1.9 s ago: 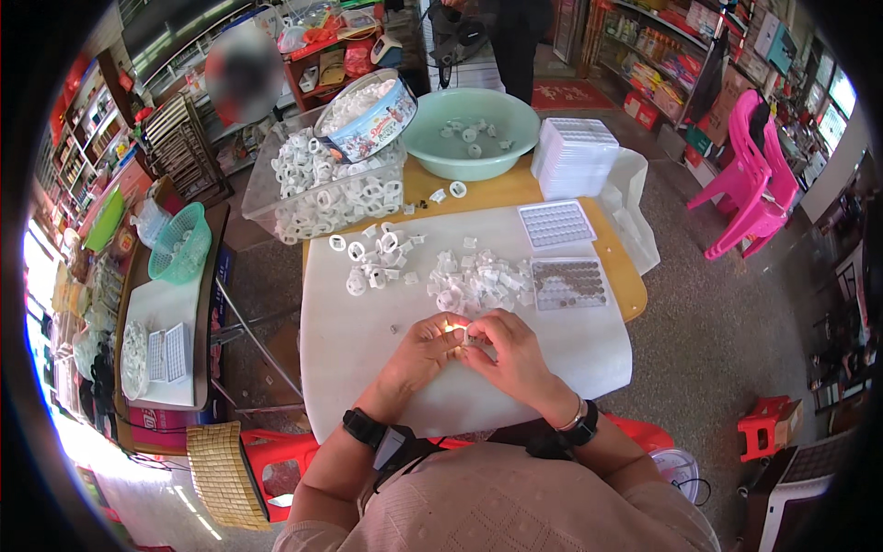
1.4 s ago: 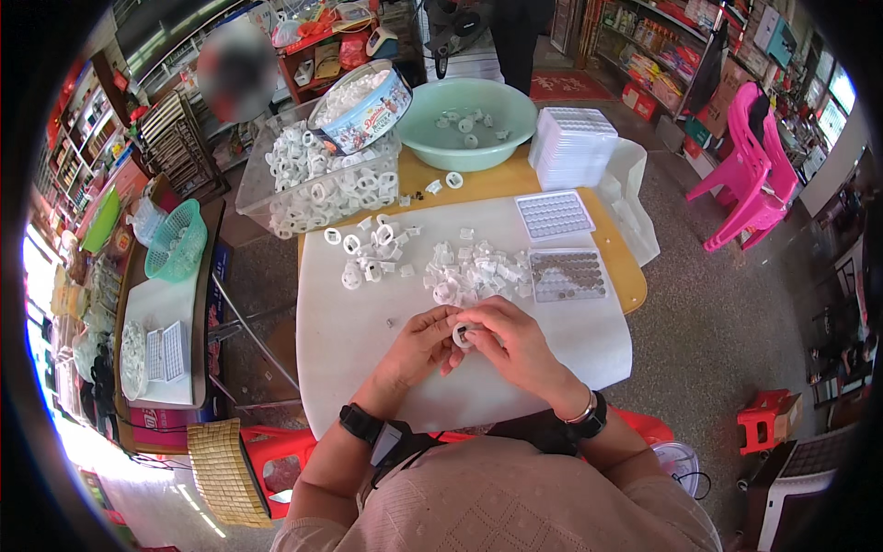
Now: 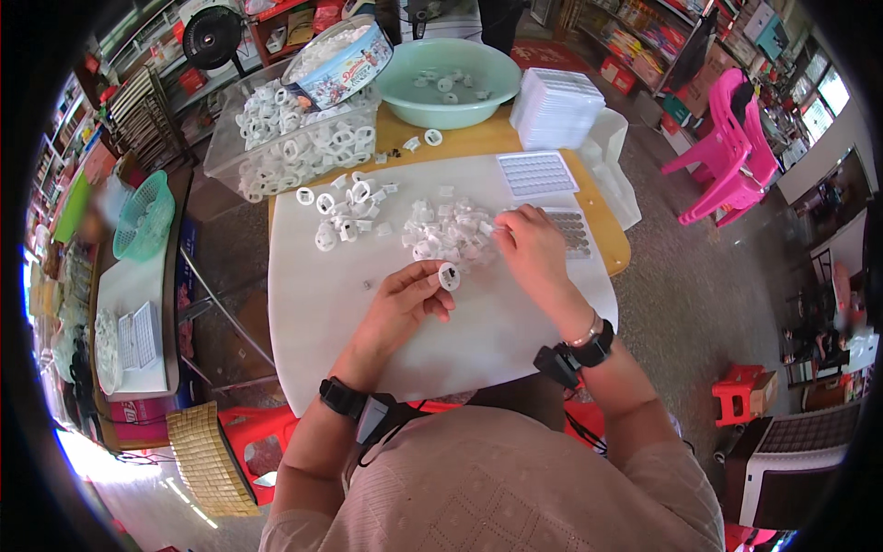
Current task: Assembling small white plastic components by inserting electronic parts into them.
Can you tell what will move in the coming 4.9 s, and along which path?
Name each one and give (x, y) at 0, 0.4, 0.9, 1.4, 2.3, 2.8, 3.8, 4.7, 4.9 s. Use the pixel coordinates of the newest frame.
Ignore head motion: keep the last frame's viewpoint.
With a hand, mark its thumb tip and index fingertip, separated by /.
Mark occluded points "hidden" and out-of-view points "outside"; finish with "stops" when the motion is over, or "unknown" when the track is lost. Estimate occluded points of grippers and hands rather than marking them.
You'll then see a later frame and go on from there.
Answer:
small white plastic battery cover: hidden hidden (488, 229) (485, 255) (479, 304) (458, 283) (459, 285) hidden hidden
left hand: (435, 276)/(451, 268) (439, 279)/(455, 271) (439, 278)/(456, 269) (435, 278)/(451, 269) (433, 277)/(449, 267) (439, 281)/(456, 270) (446, 286)/(460, 274) stops
right hand: (502, 232)/(502, 226) (491, 233)/(494, 229) (491, 235)/(490, 227) (491, 290)/(481, 275) (496, 308)/(489, 298) (477, 286)/(475, 280) (476, 292)/(475, 282) (467, 291)/(471, 276) (465, 290)/(470, 276)

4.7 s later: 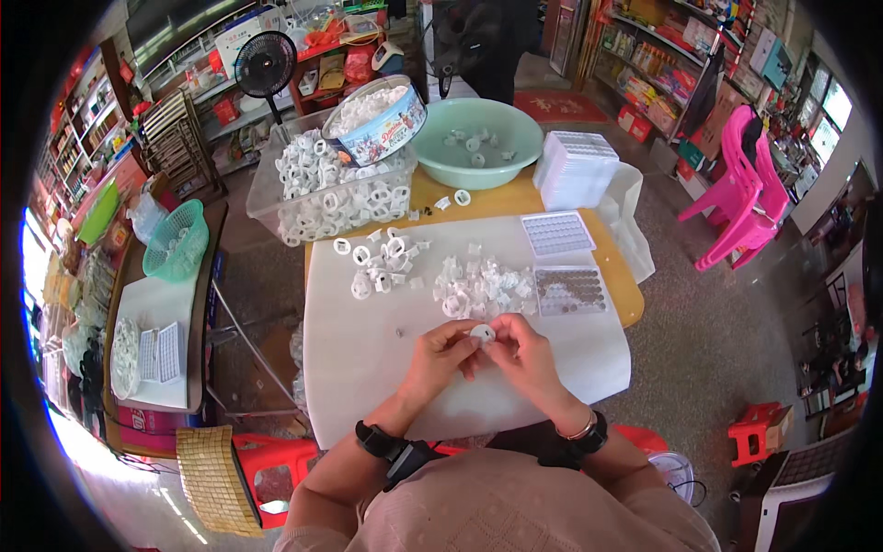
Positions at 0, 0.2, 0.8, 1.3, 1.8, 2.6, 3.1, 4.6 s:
round white plastic LED housing: (481, 334) (481, 333) (484, 341) (495, 255) hidden hidden hidden hidden
round white plastic LED housing: hidden hidden hidden hidden hidden (375, 284) (389, 304) (454, 331)
left hand: (475, 340)/(482, 325) (475, 340)/(481, 325) (479, 344)/(483, 341) (447, 339)/(452, 327) (381, 339)/(378, 324) (384, 303)/(380, 271) (370, 305)/(387, 284) (444, 332)/(456, 320)
right hand: (491, 342)/(495, 328) (489, 340)/(493, 328) (491, 347)/(493, 339) (501, 258)/(501, 247) (470, 292)/(463, 290) (508, 331)/(499, 325) (512, 331)/(502, 325) (534, 312)/(534, 307)

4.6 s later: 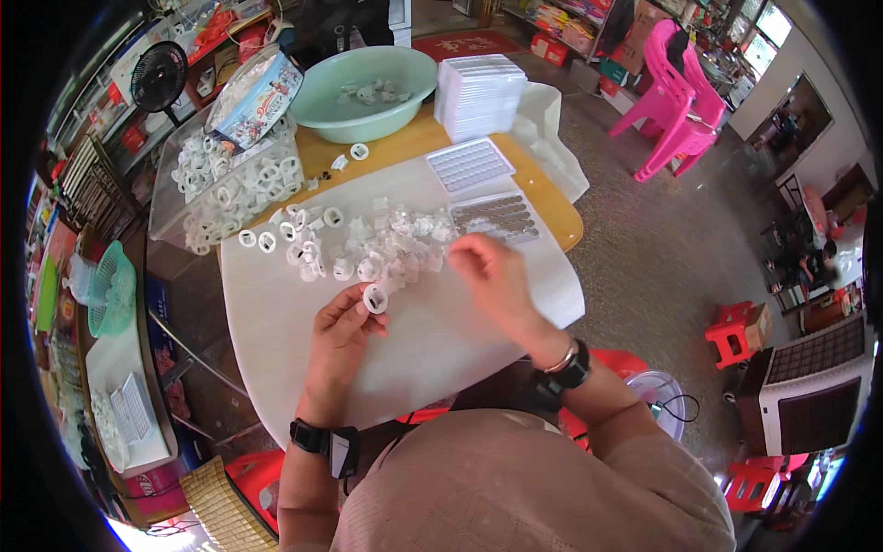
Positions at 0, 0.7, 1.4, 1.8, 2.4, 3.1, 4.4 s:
round white plastic LED housing: (375, 298) (389, 301) (384, 292) (383, 292) (392, 306) (390, 304) (399, 310)
left hand: (364, 302)/(374, 285) (376, 308)/(388, 290) (371, 299)/(385, 283) (369, 299)/(384, 281) (381, 308)/(399, 292) (375, 308)/(393, 295) (391, 313)/(407, 297)
right hand: (457, 256)/(456, 251) (512, 238)/(513, 237) (403, 295)/(401, 289) (399, 288)/(398, 280) (404, 302)/(404, 294) (504, 239)/(504, 234) (410, 308)/(408, 299)

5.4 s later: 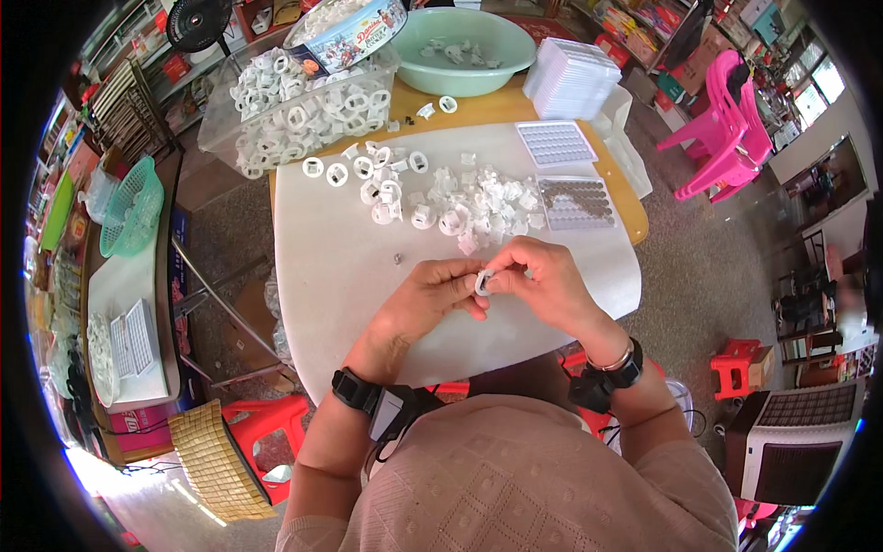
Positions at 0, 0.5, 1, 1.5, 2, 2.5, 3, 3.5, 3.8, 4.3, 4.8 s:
round white plastic LED housing: (483, 283) (483, 279) (482, 274) (482, 271) (482, 272) (481, 259) (474, 252) (460, 246) (462, 251) (457, 251) (458, 257)
left hand: (478, 276)/(496, 271) (471, 272)/(489, 269) (469, 265)/(486, 265) (465, 265)/(483, 261) (469, 268)/(485, 266) (469, 258)/(484, 252) (461, 253)/(478, 245) (444, 250)/(460, 234) (446, 254)/(463, 236) (445, 255)/(465, 238) (454, 255)/(471, 245)
right hand: (494, 282)/(495, 272) (492, 279)/(490, 270) (495, 272)/(486, 259) (498, 268)/(489, 256) (493, 272)/(487, 259) (498, 259)/(496, 242) (489, 269)/(486, 254) (504, 235)/(499, 228) (487, 245)/(476, 237) (474, 256)/(465, 240) (474, 266)/(472, 245)

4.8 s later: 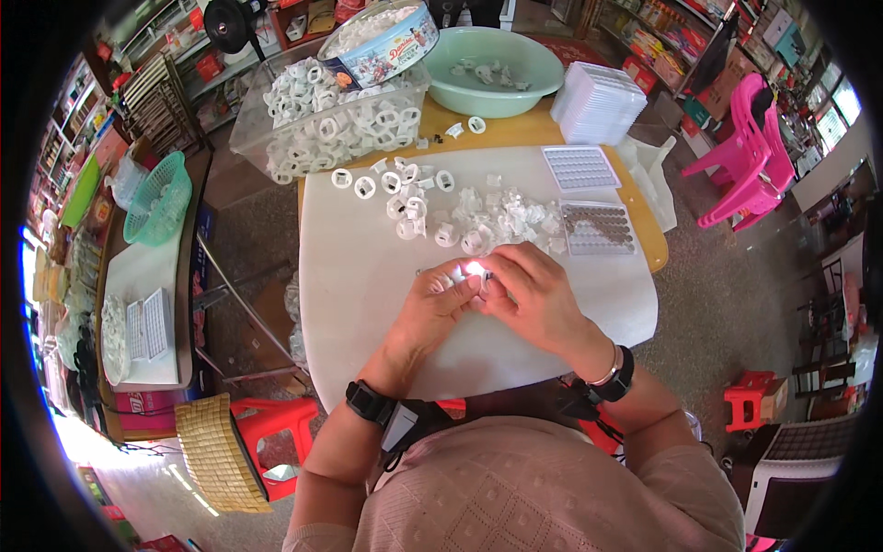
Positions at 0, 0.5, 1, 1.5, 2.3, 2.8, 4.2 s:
round white plastic LED housing: (477, 276) (482, 274) (486, 277) (493, 272) (461, 248) (463, 250) (485, 271)
small white plastic battery cover: hidden hidden hidden hidden (503, 291) (501, 290) (490, 271)
left hand: (474, 274)/(492, 266) (472, 273)/(488, 263) (464, 263)/(486, 261) (485, 281)/(496, 257) (449, 257)/(462, 240) (449, 258)/(463, 240) (474, 277)/(487, 253)
right hand: (493, 286)/(492, 265) (489, 296)/(495, 270) (498, 284)/(502, 260) (507, 270)/(505, 266) (515, 283)/(517, 282) (517, 289)/(517, 279) (508, 280)/(505, 269)

